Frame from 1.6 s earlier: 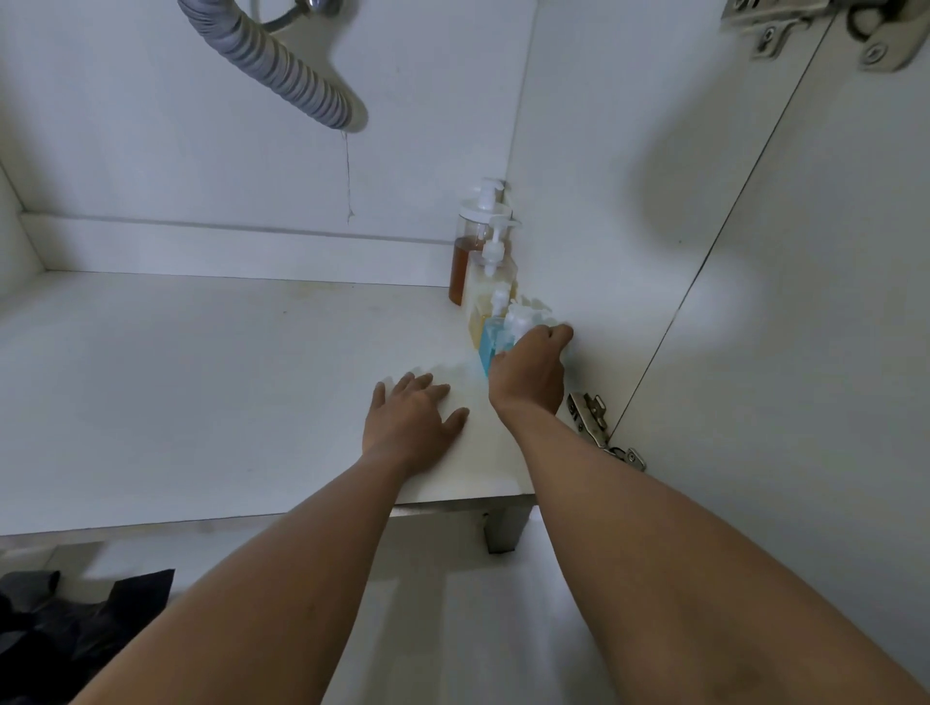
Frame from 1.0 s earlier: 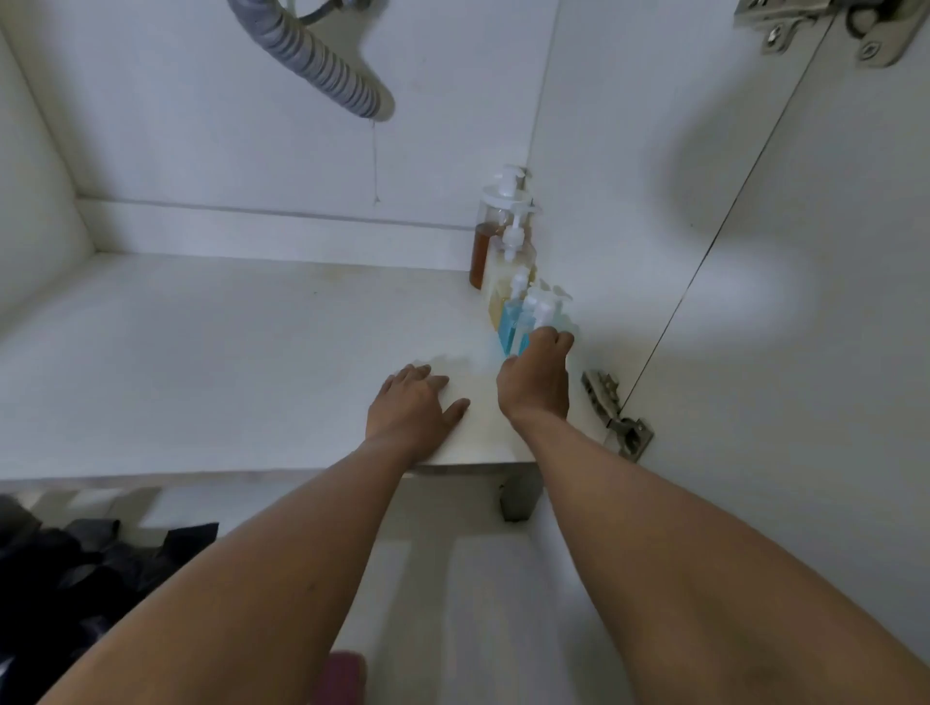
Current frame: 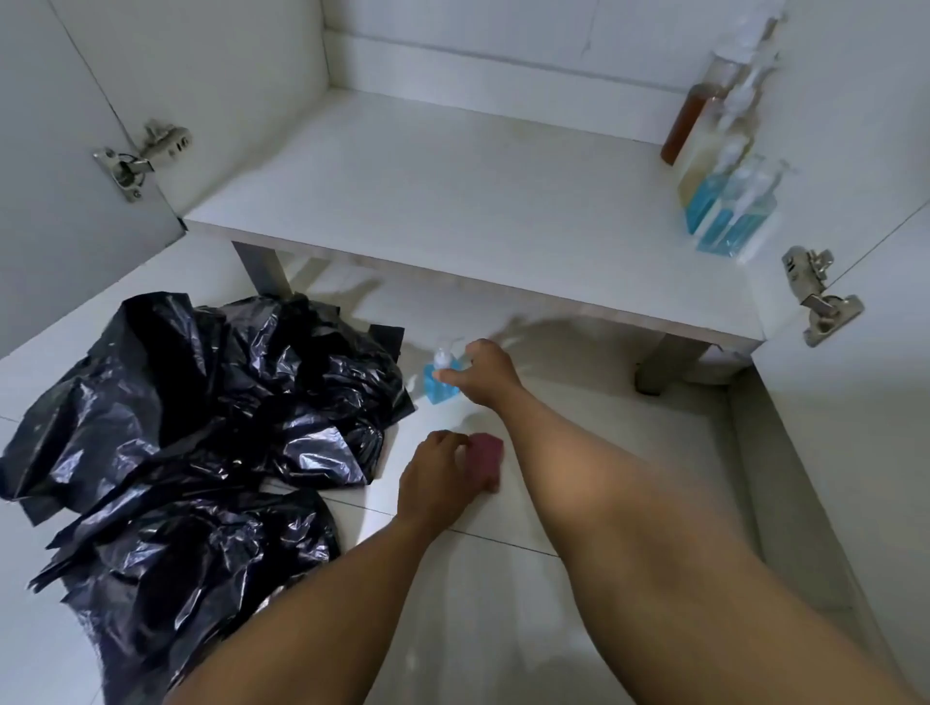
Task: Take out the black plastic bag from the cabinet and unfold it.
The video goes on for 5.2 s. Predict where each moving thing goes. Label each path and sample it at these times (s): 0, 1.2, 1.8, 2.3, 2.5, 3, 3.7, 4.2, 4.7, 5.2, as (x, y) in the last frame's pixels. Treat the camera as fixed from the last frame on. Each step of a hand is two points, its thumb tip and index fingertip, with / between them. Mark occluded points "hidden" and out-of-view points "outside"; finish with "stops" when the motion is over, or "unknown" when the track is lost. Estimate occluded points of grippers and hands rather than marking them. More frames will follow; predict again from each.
pink and yellow sponge: (482, 459) (528, 234) (564, 232) (564, 232) (564, 231) (565, 230) (602, 224) (638, 135) (633, 141) (644, 145)
blue soap pump bottle: (442, 378) (653, 217) (729, 230) (723, 237) (730, 234) (734, 226) (744, 231) stops
left hand: (496, 469)/(473, 454) (540, 260)/(524, 227) (576, 242)/(557, 247) (572, 245)/(558, 242) (572, 245)/(559, 240) (571, 247)/(559, 240) (567, 248)/(567, 177) (578, 194)/(552, 169) (577, 195)/(551, 166) (558, 208)/(541, 194)
right hand: (435, 373)/(462, 362) (636, 202)/(678, 188) (689, 248)/(765, 220) (693, 267)/(741, 232) (703, 257)/(749, 235) (722, 237)/(747, 233) (588, 231)/(608, 240) (638, 144)/(650, 125) (651, 142)/(646, 139) (614, 193)/(609, 191)

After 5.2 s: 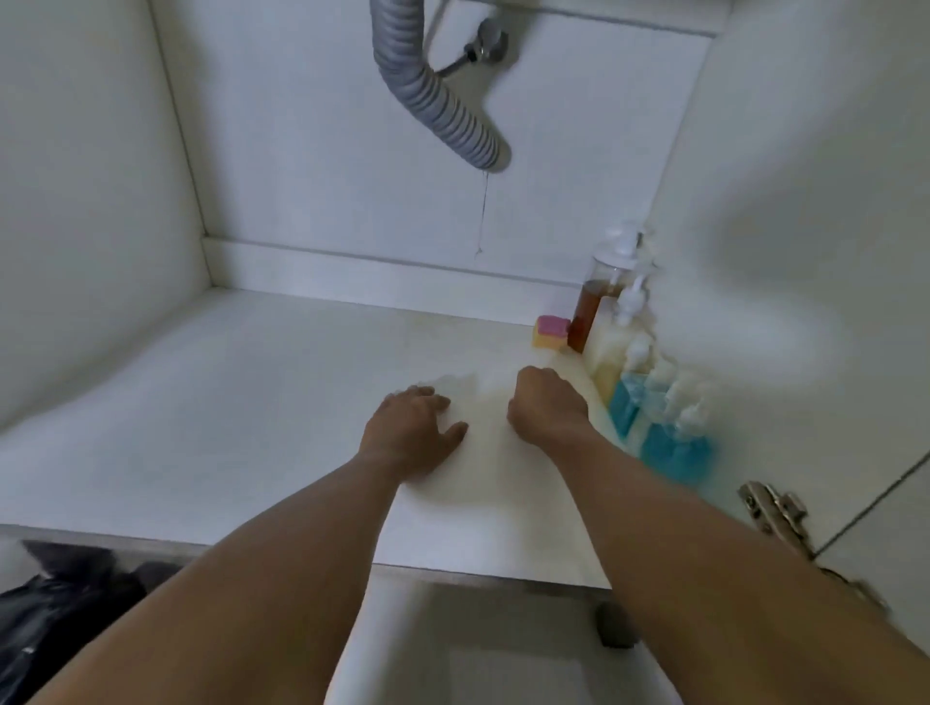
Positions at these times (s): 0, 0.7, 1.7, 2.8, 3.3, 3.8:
left hand: (467, 423)/(447, 401) outside outside unknown
right hand: (528, 398)/(523, 394) (96, 620)/(48, 653) outside unknown

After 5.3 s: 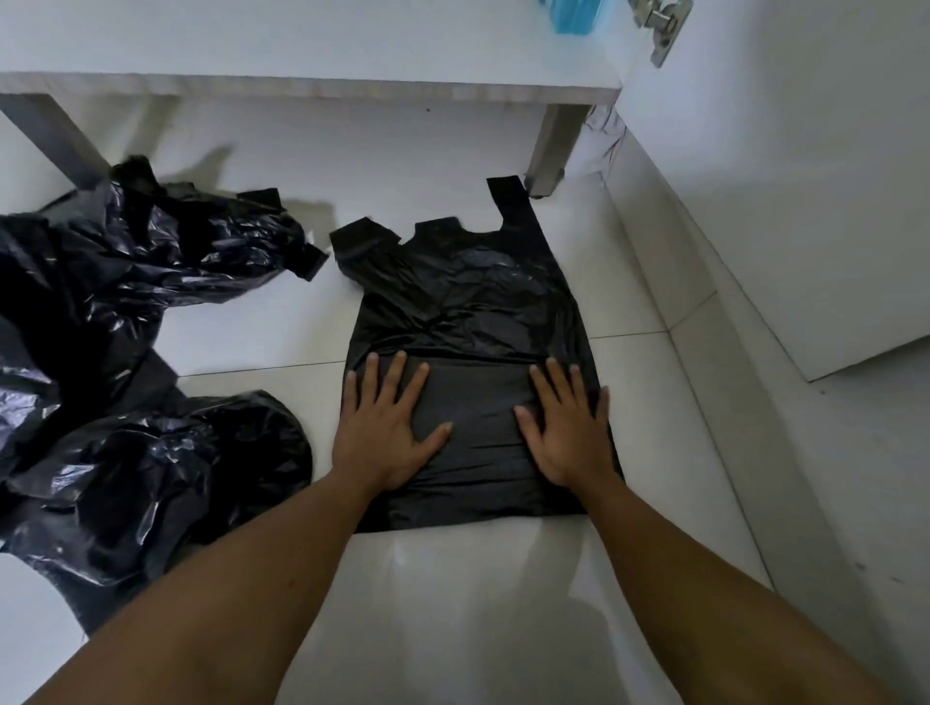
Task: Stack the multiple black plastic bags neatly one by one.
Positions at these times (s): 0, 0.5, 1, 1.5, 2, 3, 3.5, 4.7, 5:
black plastic bag: (472, 378) (468, 379) (467, 373) (467, 369) (468, 380) (441, 336) (449, 337) (455, 382) (463, 384)
left hand: (449, 421)/(422, 361) (456, 398)/(417, 356) (459, 403)/(415, 338) (462, 404)/(414, 336) (437, 309)/(404, 306) (412, 307)/(386, 266) (413, 309)/(385, 267) (411, 330)/(378, 277) (441, 331)/(400, 284)
right hand: (522, 405)/(536, 367) (463, 349)/(458, 329) (433, 326)/(419, 309) (481, 215)/(485, 201) (469, 299)/(477, 281) (342, 174)/(350, 176) (365, 157)/(375, 139) (488, 310)/(504, 284) (488, 292)/(505, 267)

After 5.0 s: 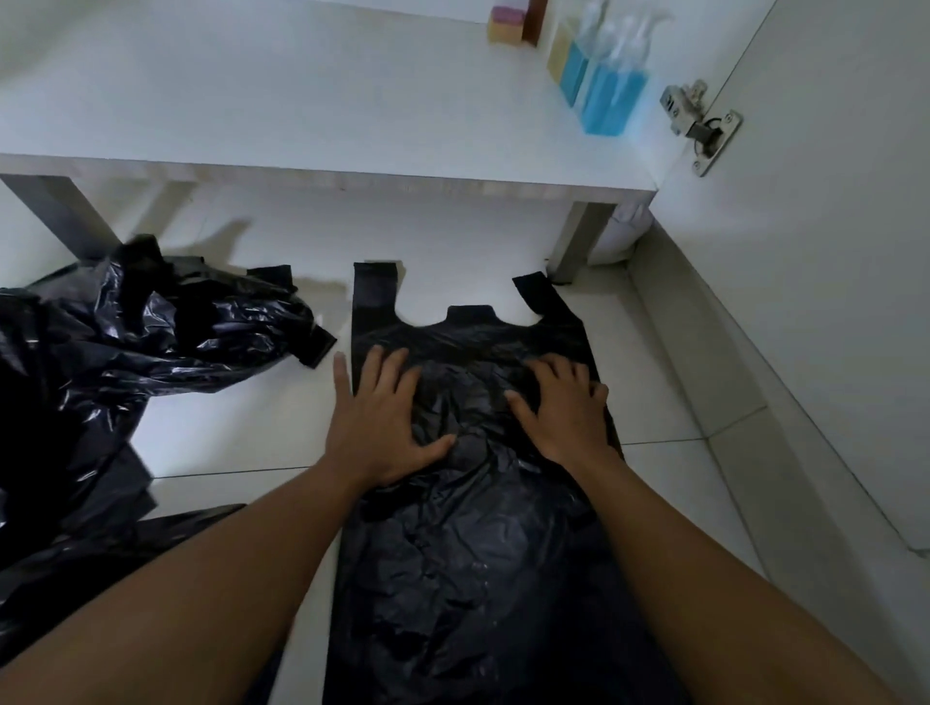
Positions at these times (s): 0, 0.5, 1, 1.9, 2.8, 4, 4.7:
black plastic bag: (480, 501) (488, 469) (479, 453) (453, 527) hidden hidden hidden
black plastic bag: (102, 574) (102, 574) (102, 574) (102, 574) (185, 603) (372, 344) (467, 359)
left hand: (456, 437)/(413, 376) (452, 469)/(406, 373) (431, 488)/(402, 367) (439, 515)/(399, 450) (81, 587)/(63, 575) (200, 305)/(226, 324) (363, 453)/(347, 463)
right hand: (509, 390)/(528, 361) (506, 350)/(539, 313) (521, 307)/(544, 279) (566, 442)/(583, 415) (182, 574)/(179, 519) (419, 361)/(397, 351) (568, 447)/(559, 433)

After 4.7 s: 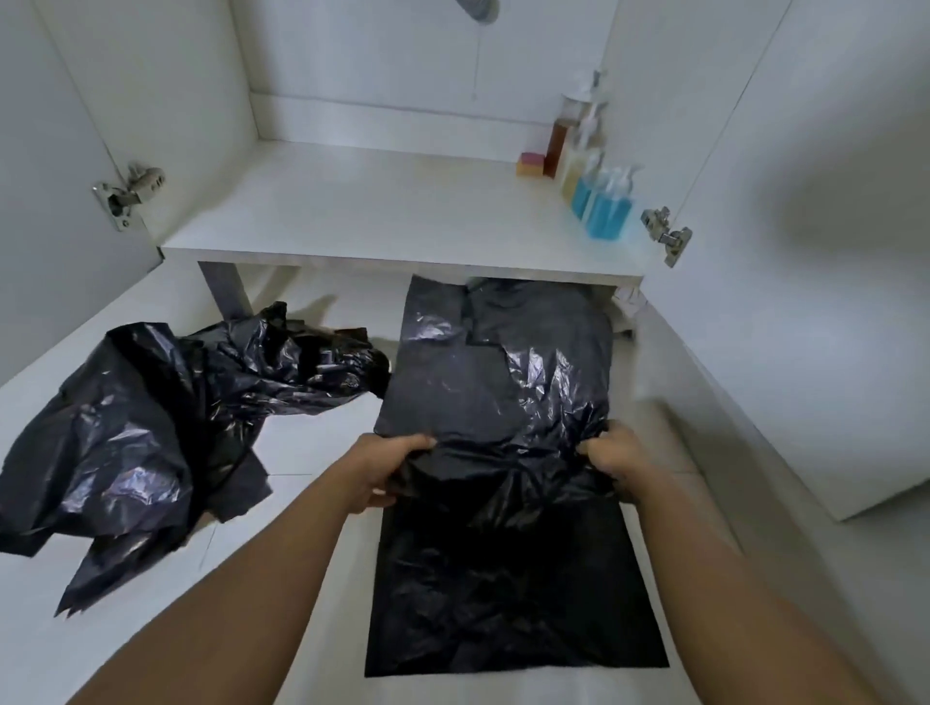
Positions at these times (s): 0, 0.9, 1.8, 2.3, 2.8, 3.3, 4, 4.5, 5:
black plastic bag: (501, 400) (502, 490) (499, 487) (495, 490) (494, 511) (501, 510) (511, 505) (509, 502) (509, 495)
left hand: (436, 445)/(421, 456) (418, 563)/(403, 541) (484, 584)/(462, 518) (499, 541)/(463, 505) (483, 445)/(460, 410) (492, 451)/(462, 404) stops
right hand: (583, 457)/(576, 446) (603, 568)/(629, 505) (495, 553)/(493, 520) (586, 493)/(590, 476) (515, 432)/(509, 417) (501, 361)/(498, 354) (424, 337)/(423, 335) (413, 363)/(423, 357) (422, 364)/(419, 355)

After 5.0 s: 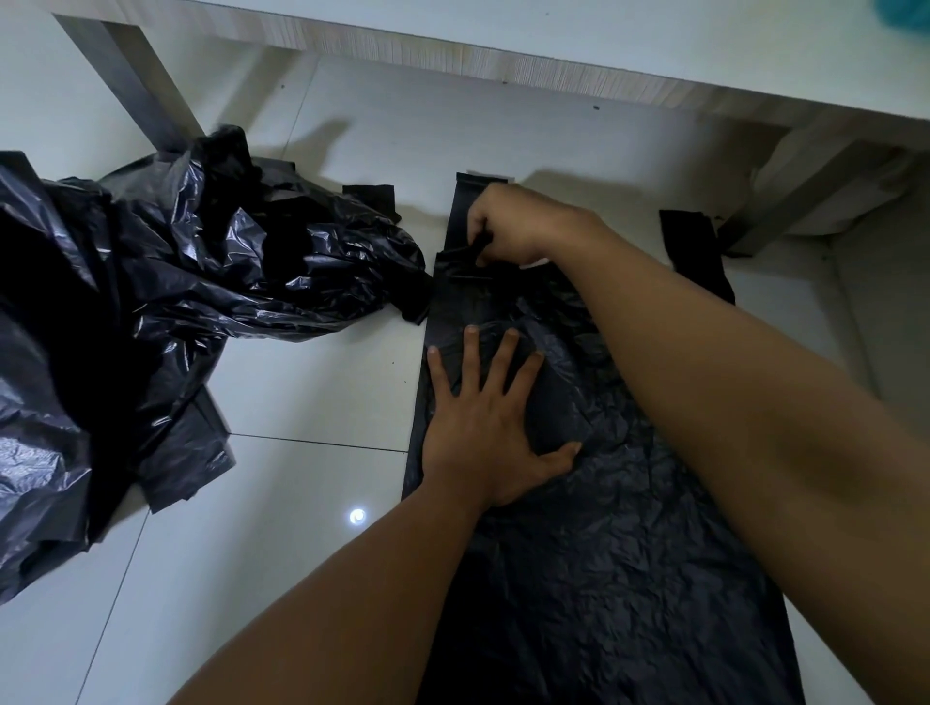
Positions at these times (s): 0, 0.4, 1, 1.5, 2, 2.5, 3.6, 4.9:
black plastic bag: (596, 509) (596, 498) (593, 494) (590, 489) (601, 560) (530, 649) stops
black plastic bag: (65, 385) (65, 385) (65, 385) (65, 385) (65, 385) (65, 385) (121, 337) (145, 268)
left hand: (581, 440)/(536, 345) (582, 440)/(536, 343) (580, 440)/(536, 342) (577, 441)/(534, 344) (569, 401)/(540, 322) (350, 427)/(329, 345) outside outside
right hand: (479, 264)/(475, 247) (476, 187)/(471, 169) (451, 255)/(458, 240) (579, 268)/(574, 259) (608, 458)/(611, 429) (516, 373)/(507, 355) outside/(36, 203) unknown

